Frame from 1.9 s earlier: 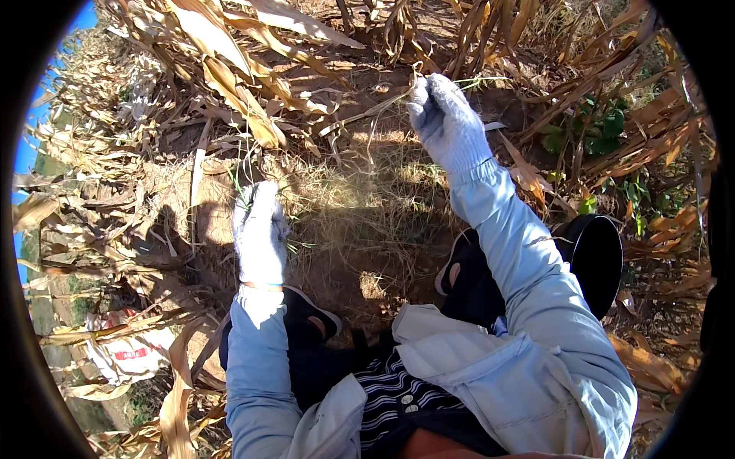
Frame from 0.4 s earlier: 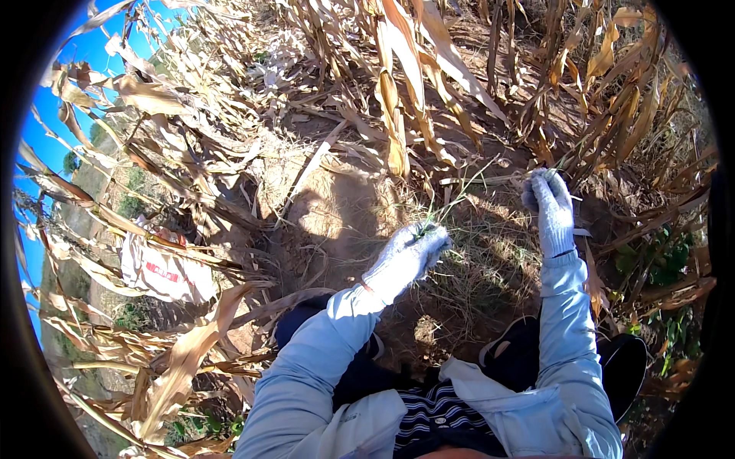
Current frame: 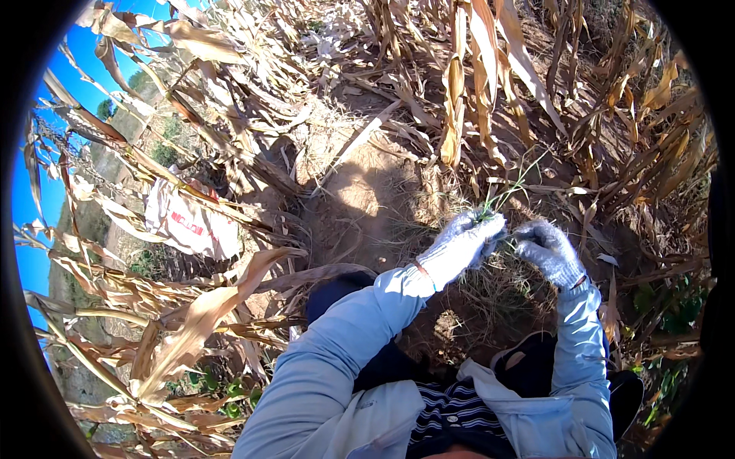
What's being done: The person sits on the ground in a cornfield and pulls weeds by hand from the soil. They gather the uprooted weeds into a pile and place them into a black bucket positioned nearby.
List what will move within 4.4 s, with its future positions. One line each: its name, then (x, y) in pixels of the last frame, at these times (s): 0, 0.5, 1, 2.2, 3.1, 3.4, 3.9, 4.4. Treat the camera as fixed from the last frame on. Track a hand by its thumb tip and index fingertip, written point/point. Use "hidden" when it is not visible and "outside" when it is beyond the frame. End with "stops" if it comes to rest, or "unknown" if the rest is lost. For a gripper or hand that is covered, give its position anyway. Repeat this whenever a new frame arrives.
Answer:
thin green grass stems: (489, 209) (493, 201) (456, 178) (501, 207) (514, 221) (517, 223) (507, 215) (463, 184)
left hand: (501, 218)/(503, 232) (504, 206)/(509, 216) (464, 175)/(478, 189) (515, 213)/(521, 223) (516, 238)/(518, 243) (523, 244)/(522, 249) (506, 231)/(504, 234) (478, 195)/(480, 190)
right hand: (519, 251)/(521, 229) (500, 259)/(491, 235) (520, 242)/(520, 237) (504, 260)/(496, 252) (543, 214)/(536, 215) (538, 225)/(529, 220) (577, 207)/(570, 201) (544, 220)/(546, 210)

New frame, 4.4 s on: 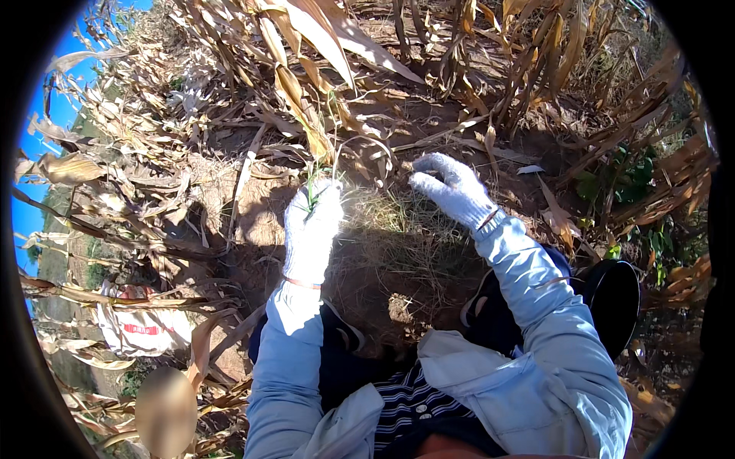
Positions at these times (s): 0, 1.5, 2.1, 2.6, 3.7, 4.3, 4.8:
thin green grass stems: (312, 189) (391, 233) (332, 204) (372, 209) (373, 206) (370, 203) (363, 199)
left hand: (331, 192)/(333, 185) (388, 242)/(387, 235) (346, 207)/(353, 207) (382, 221)/(386, 221) (378, 225)/(380, 221) (379, 222)/(385, 229) (370, 208)/(375, 210)
right hand: (416, 177)/(416, 166) (411, 177)/(409, 177) (400, 197)/(395, 184) (393, 217)/(391, 207) (423, 177)/(424, 174) (423, 174)/(421, 169) (426, 162)/(420, 163)

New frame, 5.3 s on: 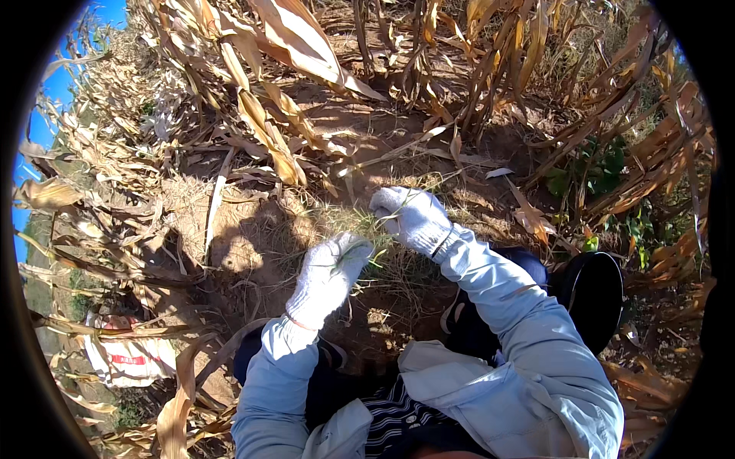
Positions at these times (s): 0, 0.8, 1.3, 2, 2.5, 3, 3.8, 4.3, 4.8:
thin green grass stems: (363, 233) (298, 218) (291, 214) (376, 248) (412, 296) (325, 217) (348, 227) (300, 204) (339, 233)
left hand: (363, 251)/(370, 248) (304, 224)/(308, 215) (300, 218)/(302, 212) (370, 255)/(376, 249) (406, 300)/(414, 291) (330, 232)/(331, 226) (349, 244)/(347, 239) (299, 224)/(302, 221) (347, 248)/(346, 238)
right hand: (383, 212)/(377, 205) (369, 218)/(363, 214) (362, 239)/(353, 234) (377, 206)/(372, 204) (399, 185)/(398, 182) (380, 191)/(377, 175) (368, 219)/(363, 214) (381, 207)/(380, 196) (355, 248)/(342, 232)

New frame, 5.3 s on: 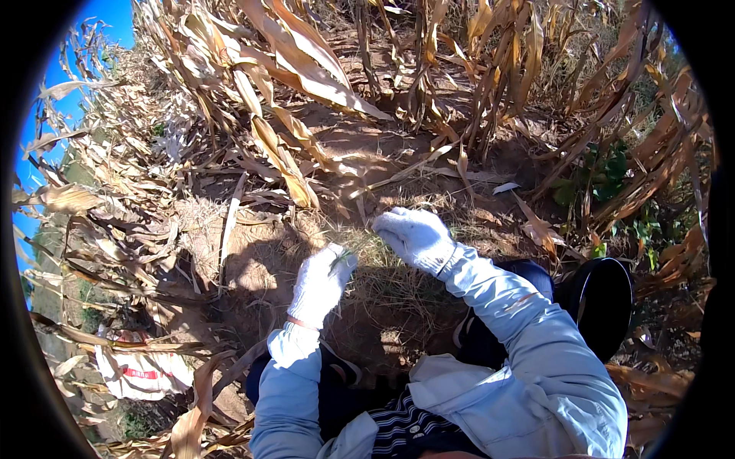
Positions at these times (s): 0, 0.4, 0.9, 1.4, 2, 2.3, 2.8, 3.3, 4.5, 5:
thin green grass stems: (350, 249) (358, 263) (357, 252) (373, 264) (341, 271) (216, 239) (252, 238) (271, 241) (355, 214) (349, 243)
left hand: (355, 259)/(350, 257) (359, 268)/(356, 262) (361, 262)/(354, 258) (374, 276)/(369, 269) (330, 286)/(333, 282) (214, 253)/(211, 244) (256, 252)/(249, 247) (277, 250)/(268, 237) (309, 252)/(288, 225) (329, 256)/(325, 241)
right hand: (383, 233)/(379, 227) (370, 270)/(361, 257) (378, 249)/(374, 242) (382, 251)/(373, 245) (408, 199)/(407, 190) (421, 193)/(416, 185) (402, 221)/(404, 208) (407, 275)/(405, 257) (365, 231)/(365, 229) (378, 244)/(375, 229)

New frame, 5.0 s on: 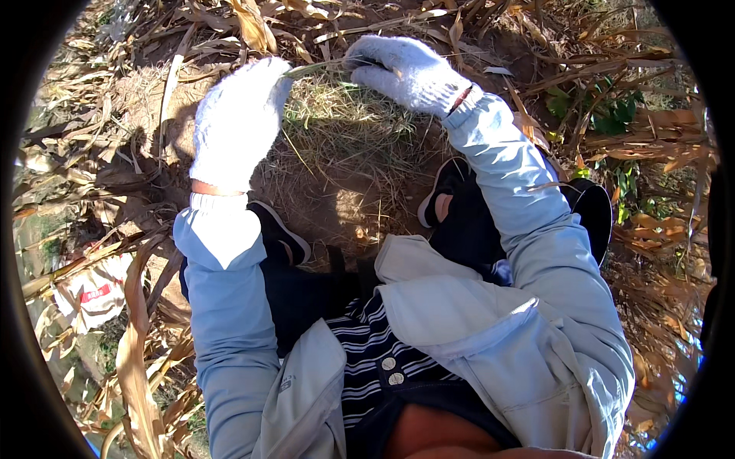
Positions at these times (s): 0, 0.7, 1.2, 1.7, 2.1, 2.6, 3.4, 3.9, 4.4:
bunch of green and dry grassy weeds: hidden hidden hidden (344, 74) (349, 92) (334, 48) (346, 63) (329, 64) (151, 74)
left hand: (282, 84)/(278, 66) (215, 63)/(199, 41) (216, 65)/(205, 48) (252, 61)/(233, 34) (370, 105)/(331, 20) (339, 57)/(349, 66) (366, 80)/(355, 76) (349, 85)/(350, 79) (157, 74)/(163, 55)
right hand: (354, 75)/(351, 57) (333, 146)/(338, 123) (325, 130)/(333, 123) (384, 84)/(383, 73) (352, 74)/(344, 74) outside/(411, 1) (350, 46)/(349, 63) (344, 44)/(333, 39) (359, 98)/(360, 87)

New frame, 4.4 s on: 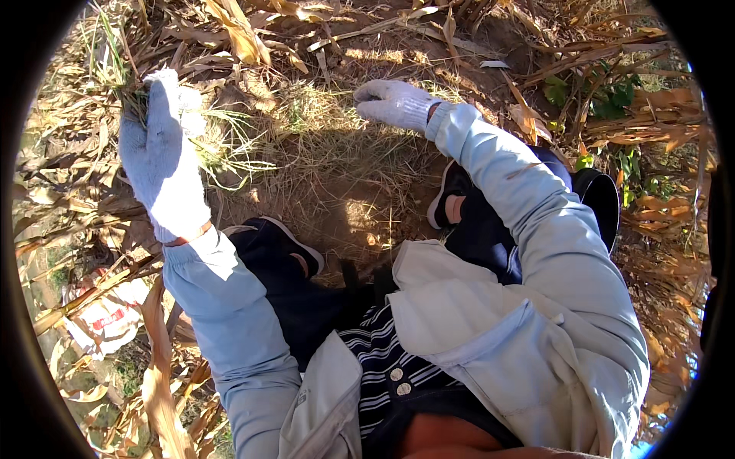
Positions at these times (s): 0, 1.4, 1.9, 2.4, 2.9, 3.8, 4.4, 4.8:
bunch of green and dry grassy weeds: (144, 106) (196, 86) (320, 65) (222, 75) (208, 92) (277, 88) (267, 83) (265, 87)
left hand: (150, 105)/(154, 84) (217, 83)/(215, 81) (343, 85)/(334, 77) (225, 101)/(233, 63) (215, 88)/(195, 64) (225, 78)/(248, 72) (205, 76)/(222, 72) (188, 82)/(207, 74)
right hand: (361, 108)/(360, 96) (353, 53)/(353, 59) (343, 85)/(321, 63) (407, 30)/(386, 23) (335, 114)/(322, 127) (408, 18)/(392, 22) stops

